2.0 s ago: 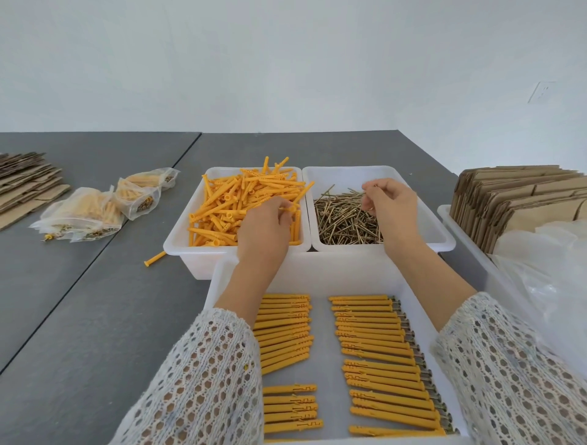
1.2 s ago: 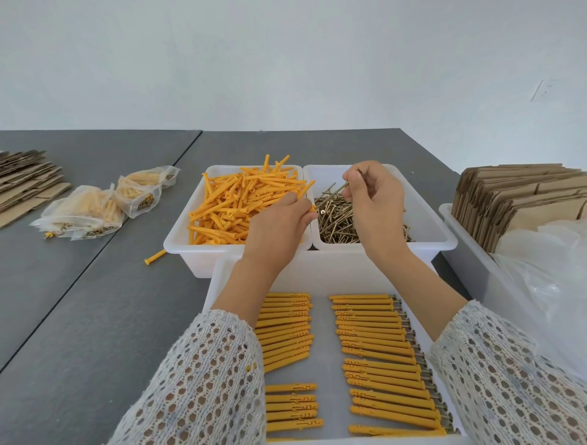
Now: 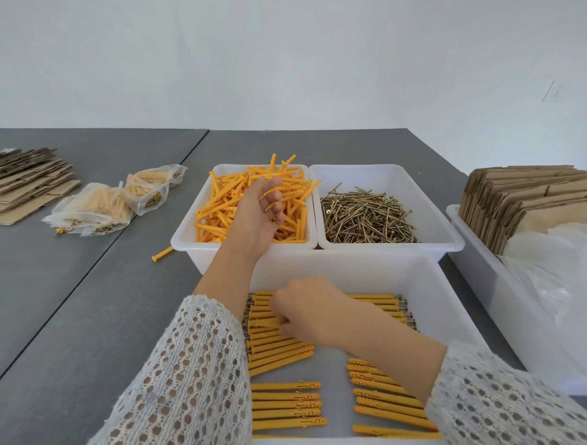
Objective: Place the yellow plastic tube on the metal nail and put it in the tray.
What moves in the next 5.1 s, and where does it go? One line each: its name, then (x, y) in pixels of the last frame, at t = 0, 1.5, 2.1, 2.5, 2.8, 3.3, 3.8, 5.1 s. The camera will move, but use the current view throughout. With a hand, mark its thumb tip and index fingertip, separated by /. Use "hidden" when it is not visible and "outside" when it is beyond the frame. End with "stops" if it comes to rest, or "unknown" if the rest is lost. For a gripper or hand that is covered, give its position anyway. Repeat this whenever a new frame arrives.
yellow plastic tube: hidden (285, 203) (307, 194) (311, 201) (313, 204) (307, 204) (303, 215) hidden
metal nail: hidden hidden hidden (343, 189) (334, 194) (330, 193) hidden hidden
left hand: (264, 179)/(283, 182) (291, 198)/(286, 201) (300, 196)/(299, 204) (307, 203)/(312, 194) (308, 205)/(313, 198) (306, 203)/(301, 219) (297, 185)/(307, 188) (282, 202)/(289, 198)
right hand: (279, 320)/(290, 316) (363, 236)/(369, 242) (377, 207)/(374, 218) (366, 165)/(349, 184) (354, 168)/(339, 189) (353, 163)/(338, 185) (308, 203)/(306, 200) (256, 316)/(289, 314)

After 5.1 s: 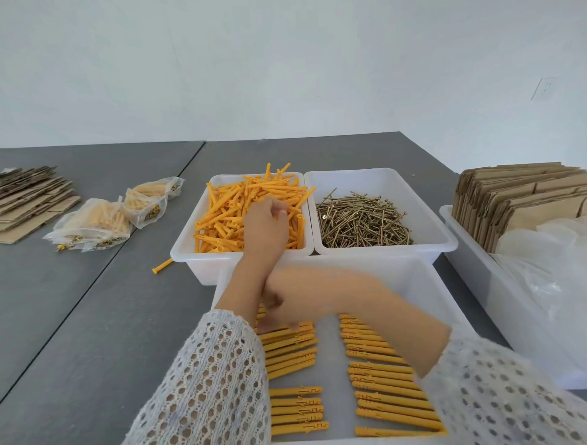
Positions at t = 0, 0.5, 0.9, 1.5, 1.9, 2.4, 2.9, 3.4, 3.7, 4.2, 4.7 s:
yellow plastic tube: hidden hidden hidden hidden (306, 201) (304, 192) (313, 201) (323, 210) (322, 212) (324, 208) (306, 302)
metal nail: hidden hidden hidden hidden hidden (341, 201) (328, 213) (370, 193) (365, 190) (338, 197) hidden
left hand: (278, 210)/(285, 206) (297, 236)/(299, 237) (299, 224)/(298, 226) (295, 216)/(293, 224) (302, 207)/(301, 207) (299, 211)/(306, 215) (301, 211)/(302, 189) (312, 214)/(311, 219) (312, 216)/(313, 220) (314, 216)/(314, 222) (249, 179)/(285, 188)
right hand: (255, 323)/(288, 320) (369, 232)/(377, 239) (362, 239)/(369, 251) (371, 231)/(378, 238) (353, 211)/(345, 212) (343, 211)/(350, 200) (321, 216)/(323, 204) (370, 191)/(362, 192) (374, 187)/(363, 188) (328, 208)/(323, 205) (283, 278)/(301, 285)

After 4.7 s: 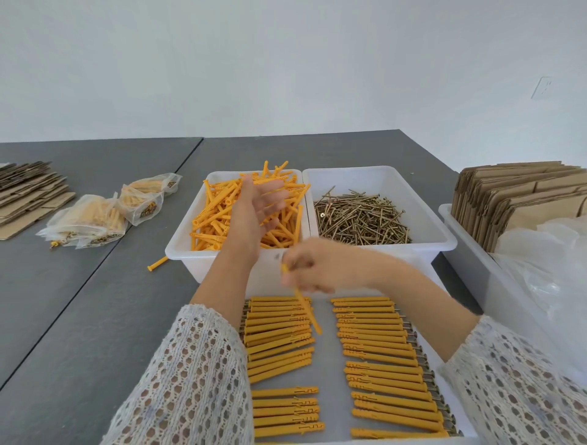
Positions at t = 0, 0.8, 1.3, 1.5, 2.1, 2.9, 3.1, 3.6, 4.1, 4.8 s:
yellow plastic tube: hidden hidden hidden hidden hidden (296, 201) (300, 197) (301, 199) (307, 251) (311, 234)
metal nail: hidden hidden hidden hidden hidden hidden (373, 186) (366, 187) (344, 208) (300, 201)
left hand: (246, 176)/(283, 185) (258, 182)/(280, 188) (302, 219)/(296, 226) (303, 219)/(296, 229) (294, 222)/(293, 225) (288, 209)/(289, 209) (285, 205)/(287, 205) (282, 186)/(286, 189) (329, 215)/(326, 232) (306, 195)/(312, 210)
right hand: (280, 277)/(298, 284) (245, 356)/(261, 337) (340, 208)/(348, 221) (377, 213)/(385, 226) (354, 244)/(366, 241) (388, 199)/(377, 207) (381, 184)/(371, 182) (387, 177)/(371, 183) (368, 178)/(351, 196) (305, 215)/(309, 236)

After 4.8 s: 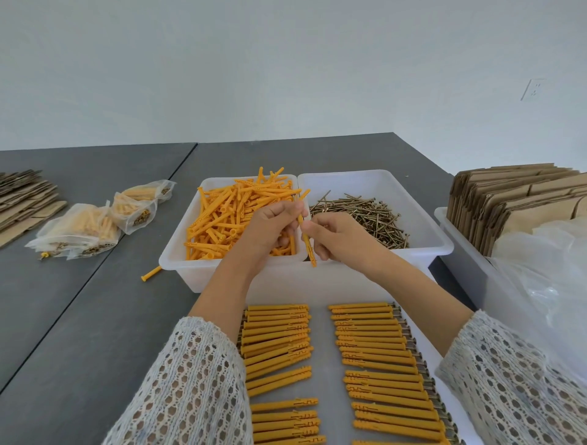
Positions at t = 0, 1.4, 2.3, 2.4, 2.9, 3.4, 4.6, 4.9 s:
yellow plastic tube: hidden hidden (295, 208) (301, 207) (311, 223) (300, 222) (300, 216) (311, 209)
metal nail: hidden hidden hidden (354, 197) (336, 212) (327, 221) (308, 183) (307, 171)
left hand: (302, 201)/(308, 217) (270, 229)/(272, 232) (298, 215)/(289, 206) (301, 218)/(294, 209) (303, 227)/(308, 226) (289, 224)/(298, 223) (301, 206)/(309, 201) (290, 192)/(302, 193)
right hand: (302, 222)/(306, 243) (362, 225)/(361, 231) (357, 217)/(356, 224) (356, 200)/(356, 206) (330, 208)/(329, 205) (327, 221)/(322, 218) (300, 203)/(302, 204) (304, 188)/(304, 202)

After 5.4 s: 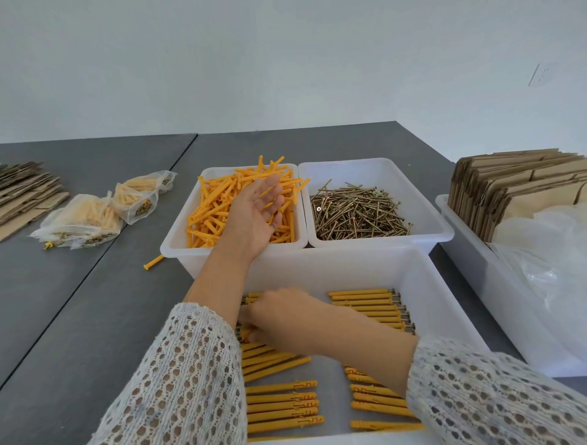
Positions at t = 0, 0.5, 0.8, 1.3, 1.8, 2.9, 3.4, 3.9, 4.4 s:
yellow plastic tube: hidden hidden hidden hidden hidden (287, 221) (302, 192) (319, 200) (320, 198)
metal nail: hidden hidden hidden hidden hidden (365, 189) (362, 193) (360, 189) (342, 184)
left hand: (265, 181)/(280, 178) (272, 185)/(283, 184) (289, 212)/(296, 209) (287, 220)/(290, 220) (288, 228)/(291, 227) (292, 221)/(305, 214) (291, 188)/(283, 202) (312, 203)/(316, 198) (313, 203)/(316, 203)
right hand: (248, 326)/(251, 318) (258, 330)/(255, 329) (300, 235)/(305, 246) (372, 227)/(373, 236) (367, 231)/(370, 238) (366, 192)/(364, 191) (359, 198)/(375, 184) (368, 193)/(389, 183) (347, 185)/(346, 185)

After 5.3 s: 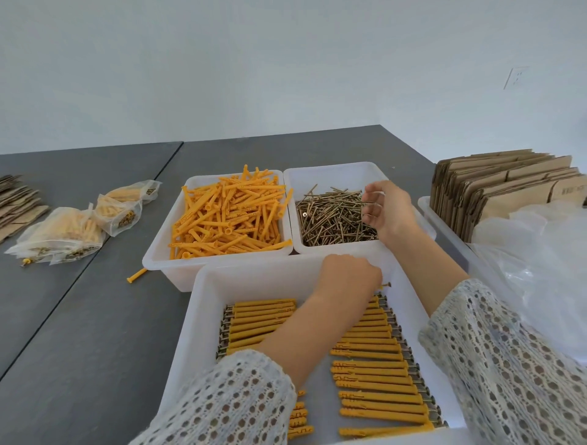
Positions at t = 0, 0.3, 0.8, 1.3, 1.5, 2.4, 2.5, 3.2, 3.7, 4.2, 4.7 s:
yellow plastic tube: (317, 276) (322, 300) (346, 297) (346, 297) (346, 297) (346, 297) (346, 297) (346, 297) (346, 297) (346, 297) hidden
yellow plastic tube: hidden hidden hidden hidden (285, 211) (295, 220) (298, 216) (287, 235) (297, 207) (307, 195) hidden
metal nail: hidden hidden hidden hidden hidden (348, 196) (339, 196) (299, 193) (329, 184) (310, 186) (388, 296)
left hand: (359, 281)/(365, 286) (358, 287)/(371, 292) (298, 222)/(275, 238) (290, 232)/(279, 247) (291, 212)/(273, 230) (299, 219)/(285, 237) (303, 215)/(297, 231) (290, 188)/(310, 196) (301, 204)/(294, 225) (309, 192)/(321, 216) (377, 290)/(368, 290)
right hand: (370, 192)/(365, 192) (362, 195)/(355, 195) (327, 231)/(329, 220) (342, 231)/(344, 240) (355, 222)/(345, 220) (354, 188)/(369, 191) (346, 189)/(364, 196) (301, 205)/(296, 226) (325, 181)/(321, 186) (349, 158)/(325, 180) (375, 197)/(361, 193)

